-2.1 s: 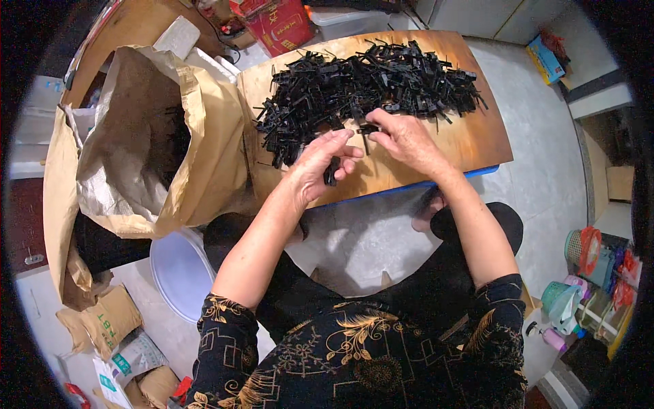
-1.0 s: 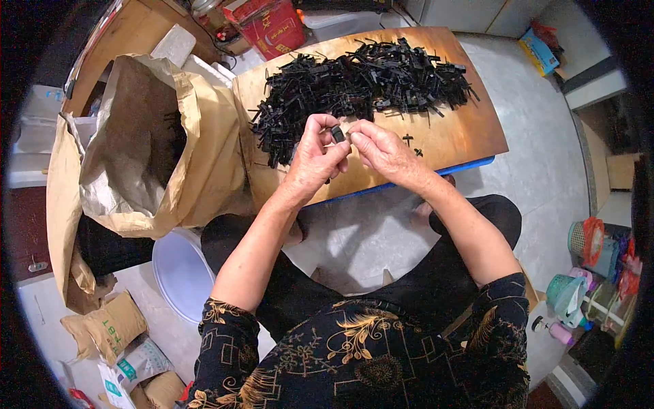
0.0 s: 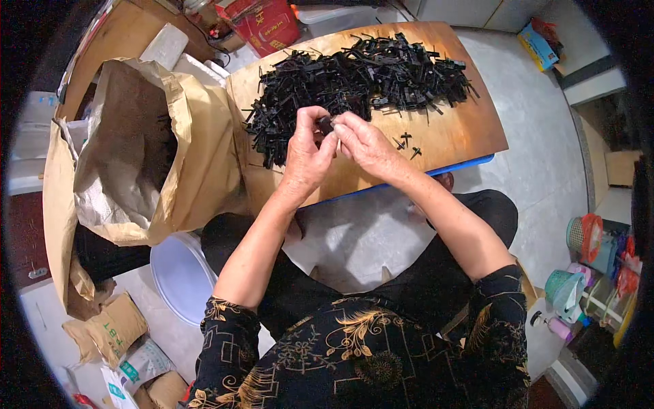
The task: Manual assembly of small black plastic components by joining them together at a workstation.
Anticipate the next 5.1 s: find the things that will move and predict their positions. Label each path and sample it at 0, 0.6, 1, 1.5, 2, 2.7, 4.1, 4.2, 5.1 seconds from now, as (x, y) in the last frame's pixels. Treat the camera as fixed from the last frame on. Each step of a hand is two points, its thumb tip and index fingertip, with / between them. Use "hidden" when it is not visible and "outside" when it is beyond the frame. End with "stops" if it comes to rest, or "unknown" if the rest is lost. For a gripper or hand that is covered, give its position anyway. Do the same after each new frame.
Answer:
small metal blade: (338, 144) (364, 116) (364, 118) (338, 129) (332, 127) (370, 107) hidden hidden hidden
handful of black plastic parts: hidden (320, 171) (324, 183) hidden hidden (295, 149) (325, 182) (325, 186) hidden
black plastic part: (325, 126) (341, 136) (348, 133) (330, 126) (329, 125) (299, 128) hidden hidden hidden
black plastic part: hidden hidden hidden hidden hidden hidden (353, 156) (354, 163) (342, 143)
left hand: (334, 132)/(324, 116) (337, 131)/(346, 115) (351, 142)/(357, 122) (331, 137)/(333, 116) (330, 137)/(332, 118) (298, 113)/(298, 103) (347, 139)/(364, 144) (352, 148)/(366, 152) (355, 153)/(345, 135)
right hand: (336, 129)/(333, 128) (350, 128)/(349, 126) (350, 135)/(349, 132) (345, 130)/(332, 130) (335, 130)/(326, 126) (358, 118)/(374, 115) (372, 160)/(361, 140) (369, 170)/(359, 147) (357, 146)/(358, 157)

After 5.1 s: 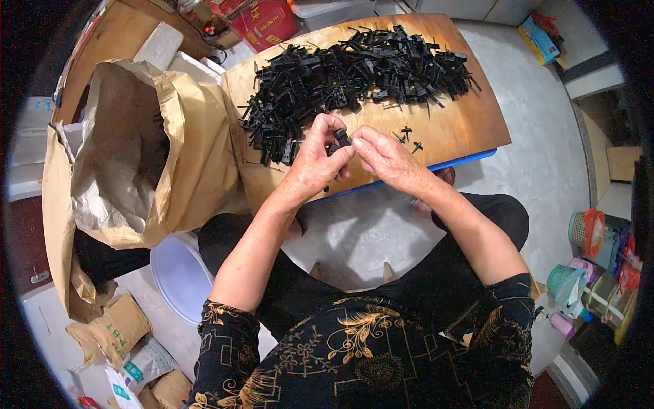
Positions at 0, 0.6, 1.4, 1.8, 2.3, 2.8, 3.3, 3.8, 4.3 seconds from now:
small metal blade: hidden hidden (369, 119) (371, 118) (349, 128) (343, 127) (348, 121) (352, 115) hidden
handful of black plastic parts: hidden hidden (324, 181) (326, 190) hidden hidden hidden (181, 245) hidden
black plastic part: (341, 138) (340, 134) (351, 141) (354, 138) (341, 127) (340, 123) (330, 129) hidden hidden
left hand: (355, 148)/(344, 130) (350, 143)/(339, 124) (350, 143)/(361, 122) (355, 144)/(360, 125) (339, 136)/(339, 119) (338, 135)/(339, 118) (329, 138)/(332, 121) (190, 237)/(185, 229) (200, 258)/(190, 249)
right hand: (357, 142)/(359, 152) (351, 136)/(354, 143) (360, 133)/(354, 131) (358, 129)/(354, 133) (355, 128)/(341, 131) (347, 128)/(335, 128) unknown

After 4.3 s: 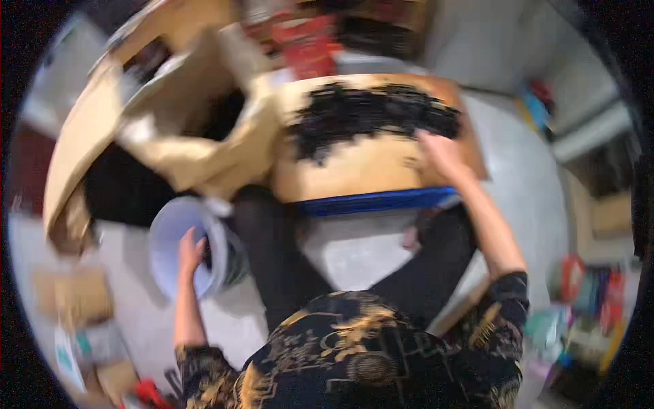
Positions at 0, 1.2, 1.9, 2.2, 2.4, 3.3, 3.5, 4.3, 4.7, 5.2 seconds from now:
left hand: (202, 238)/(195, 227) (487, 348)/(495, 343) (507, 311)/(510, 295) (503, 314)/(507, 296) (497, 322)/(503, 300) (495, 331)/(499, 304) (493, 324)/(497, 296) (487, 317)/(488, 290) (478, 314)/(481, 294) (480, 377)/(502, 374)
right hand: (424, 145)/(425, 142) (426, 157)/(424, 158) (417, 156)/(415, 156) (410, 152)/(408, 153) (406, 152)/(404, 153) (402, 145)/(400, 145) (406, 152)/(403, 152) (407, 164)/(404, 162) (403, 159)/(400, 156) (440, 130)/(440, 129)

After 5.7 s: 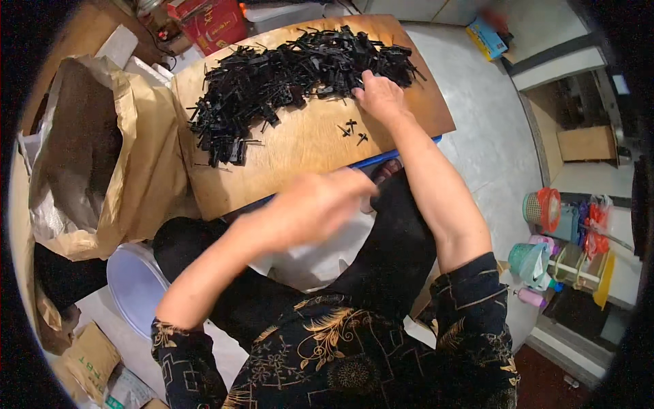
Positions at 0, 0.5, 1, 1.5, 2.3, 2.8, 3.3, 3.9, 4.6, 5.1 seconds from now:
black plastic part: hidden (325, 111) (299, 115) (313, 145) (278, 124) (280, 127) (264, 107) (298, 138) (280, 111) (281, 110)
left hand: (354, 210)/(368, 196) (306, 120)/(304, 111) (297, 137)/(297, 102) (317, 166)/(316, 114) (289, 132)/(284, 120) (291, 133)/(283, 123) (274, 112)/(270, 96) (293, 132)/(311, 110) (283, 121)/(284, 99) (283, 121)/(285, 99)
right hand: (354, 92)/(368, 83) (357, 56)/(362, 72) (304, 95)/(316, 114) (302, 135)/(316, 147) (291, 124)/(292, 136) (287, 128)/(292, 139) (285, 108)/(284, 111) (301, 123)/(293, 118) (302, 105)/(289, 110) (288, 114)/(281, 113)

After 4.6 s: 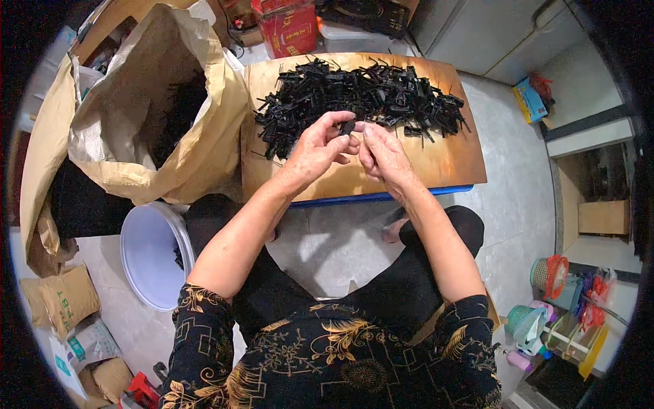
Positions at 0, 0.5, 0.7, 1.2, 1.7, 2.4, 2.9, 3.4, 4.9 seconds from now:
small metal blade: hidden (351, 131) (352, 131) (380, 120) hidden hidden hidden hidden (381, 137)
black plastic part: (346, 128) (347, 127) (349, 128) (342, 147) (337, 164) (325, 177) hidden hidden (337, 172)
black plastic part: (390, 140) (390, 140) (390, 140) (390, 140) (384, 148) (361, 163) (349, 141) (346, 138) (375, 153)
left hand: (349, 137)/(353, 118) (349, 137)/(354, 119) (349, 137)/(355, 119) (345, 125)/(348, 103) (349, 137)/(349, 145) (360, 151)/(365, 148) (360, 153)/(353, 136) (354, 154)/(349, 134) (366, 147)/(374, 135)
right hand: (369, 128)/(354, 129) (355, 132)/(347, 130) (354, 132)/(347, 128) (387, 138)/(384, 128) (394, 148)/(388, 137) (370, 160)/(359, 139) (364, 144)/(360, 151) (356, 146)/(354, 153) (371, 150)/(365, 139)

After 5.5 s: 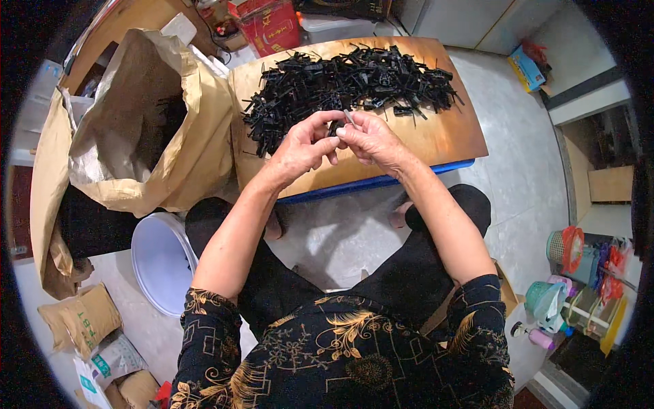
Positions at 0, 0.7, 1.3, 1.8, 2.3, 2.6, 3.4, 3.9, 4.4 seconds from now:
small metal blade: (349, 119) (330, 122) (331, 119) (354, 112) (374, 107) (385, 104) (350, 117) hidden hidden
black plastic part: hidden hidden hidden (307, 145) (316, 162) hidden hidden hidden hidden
black plastic part: (335, 129) (326, 118) (329, 116) (311, 131) (323, 153) hidden hidden hidden hidden
black plastic part: hidden hidden hidden (400, 112) (398, 111) (376, 114) (338, 128) (330, 127) (325, 129)
left hand: (339, 141)/(343, 119) (330, 127)/(330, 109) (330, 127)/(332, 103) (316, 108)/(315, 106) (328, 120)/(326, 134) (343, 137)/(343, 123) (350, 141)/(342, 119) (342, 136)/(336, 122) (337, 138)/(331, 124)
right hand: (339, 129)/(339, 128) (333, 124)/(325, 121) (333, 119)/(326, 119) (400, 120)/(402, 109) (405, 115)/(409, 111) (374, 113)/(382, 115) (344, 128)/(347, 133) (343, 125)/(341, 136) (336, 131)/(333, 140)

